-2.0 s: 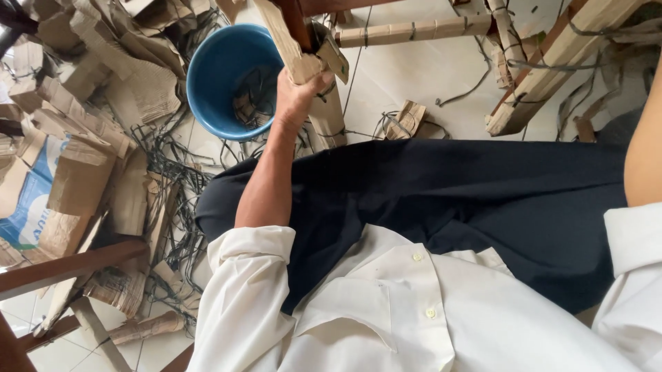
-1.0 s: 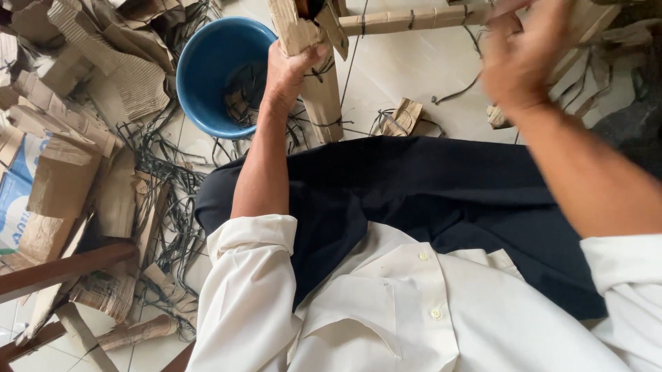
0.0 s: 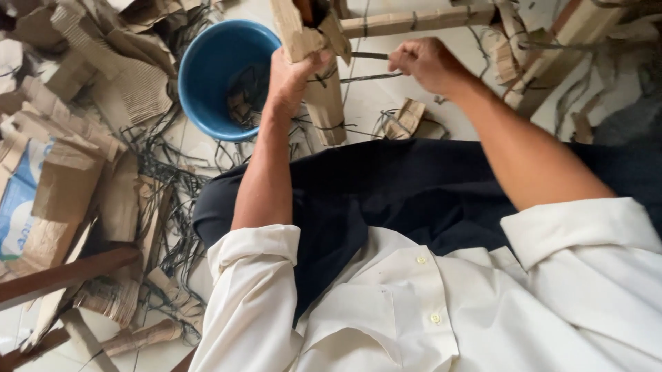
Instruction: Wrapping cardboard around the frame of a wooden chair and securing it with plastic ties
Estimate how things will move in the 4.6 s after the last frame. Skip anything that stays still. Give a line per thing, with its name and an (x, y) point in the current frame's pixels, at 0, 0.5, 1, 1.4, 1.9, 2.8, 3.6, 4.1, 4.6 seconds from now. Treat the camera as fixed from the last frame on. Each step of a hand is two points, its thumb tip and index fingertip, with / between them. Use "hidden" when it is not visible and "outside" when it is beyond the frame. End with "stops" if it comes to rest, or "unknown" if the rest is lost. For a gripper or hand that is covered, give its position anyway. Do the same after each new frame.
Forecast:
wooden chair wrapped in cardboard: (419, 18) (413, 5) outside outside outside hidden outside outside outside
long black plastic tie: (372, 56) (473, 41) (467, 39) (476, 35) (471, 61) (424, 80) (435, 33) (445, 42) (434, 46)
left hand: (326, 56)/(321, 44) (325, 49)/(316, 44) (319, 55)/(311, 48) (316, 55)/(305, 32) (322, 53)/(277, 19) (547, 50)/(545, 47) (563, 26)/(566, 10) (597, 33)/outside (594, 35)/outside
right hand: (391, 56)/(391, 70) (609, 22)/(601, 32) (591, 8)/(592, 9) outside outside unknown

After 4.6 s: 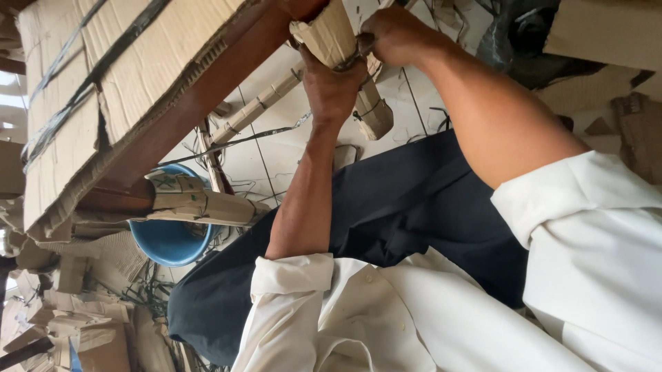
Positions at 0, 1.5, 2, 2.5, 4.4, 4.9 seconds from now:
wooden chair wrapped in cardboard: (181, 72) (193, 57) (206, 68) (225, 77) (183, 80) (183, 80)
long black plastic tie: (264, 133) hidden hidden hidden (182, 108) (167, 108)
left hand: (361, 63)/(322, 43) (368, 79)/(317, 55) (373, 91)/(335, 81) (382, 107)/(353, 99) outside/(256, 11) outside/(260, 9)

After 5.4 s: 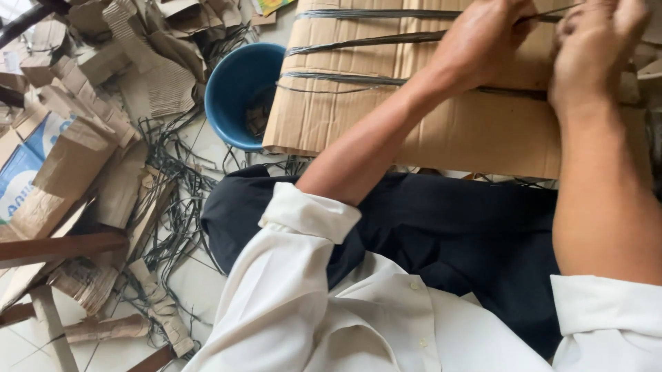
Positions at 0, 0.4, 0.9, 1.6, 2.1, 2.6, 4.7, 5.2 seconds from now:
wooden chair wrapped in cardboard: (440, 36) (440, 36) (440, 36) (430, 35) (454, 36) stops
long black plastic tie: (398, 38) (457, 3) (443, 8) outside (437, 4) (464, 10) outside outside
left hand: (531, 22)/(525, 25) outside/(333, 7) (298, 2)/(299, 8) outside (542, 26)/(528, 31) (575, 50)/(556, 66) outside outside
right hand: outside outside/(595, 6) (601, 6)/(594, 15) outside/(591, 21) outside/(587, 18) outside/(659, 23) unknown

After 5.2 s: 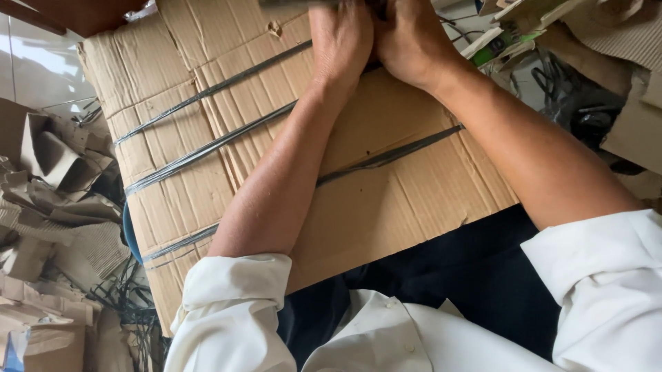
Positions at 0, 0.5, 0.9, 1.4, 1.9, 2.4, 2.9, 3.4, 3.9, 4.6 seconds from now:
long black plastic tie: (253, 70) (234, 76) (242, 87) (246, 82) (246, 88) (246, 88) (249, 99) (245, 86) (249, 82) (247, 88)
right hand: (373, 18)/(386, 24) (382, 1)/(406, 15) outside outside outside outside (389, 35)/(393, 35) outside/(392, 1) outside outside/(422, 15)

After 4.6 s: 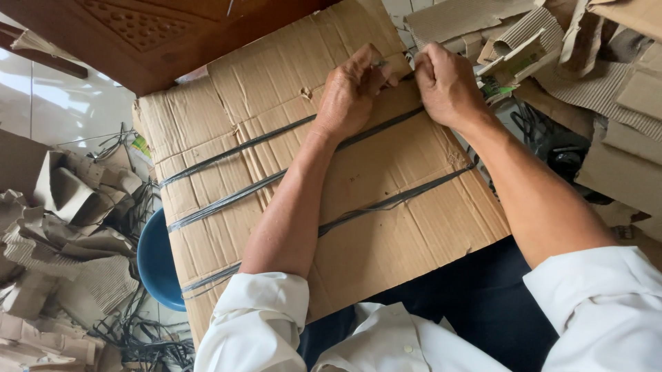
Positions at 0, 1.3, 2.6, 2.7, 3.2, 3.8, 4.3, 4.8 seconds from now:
long black plastic tie: (274, 133) (293, 120) stops
left hand: (380, 68)/(386, 77) (415, 46)/(406, 61) (414, 59)/(409, 69) (414, 59)/(404, 68) (415, 57)/(410, 71) (411, 72)/(421, 57) (407, 66)/(413, 49) (377, 77)/(390, 78)
right hand: (424, 61)/(419, 75) (429, 60)/(423, 56) (430, 68)/(428, 56) (427, 76)/(419, 70) (424, 79)/(418, 75) (425, 83)/(419, 72) (422, 50)/(417, 49) (433, 60)/(424, 72)

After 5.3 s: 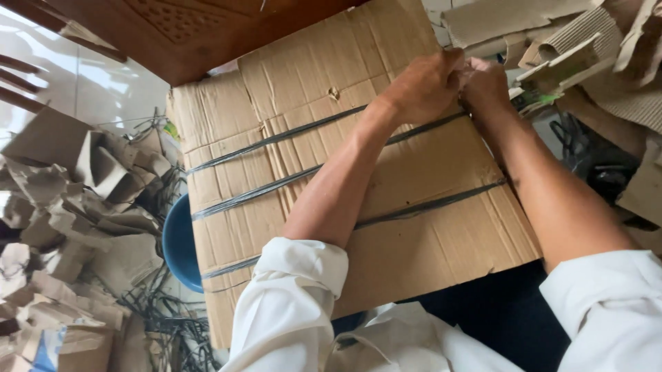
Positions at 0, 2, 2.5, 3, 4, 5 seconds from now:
long black plastic tie: (310, 125) hidden hidden (238, 243) stops
black plastic tie strip: hidden (192, 316) (166, 318) (94, 325) (257, 168) (191, 250)
left hand: (459, 72)/(455, 85) (175, 305)/(186, 298) unknown

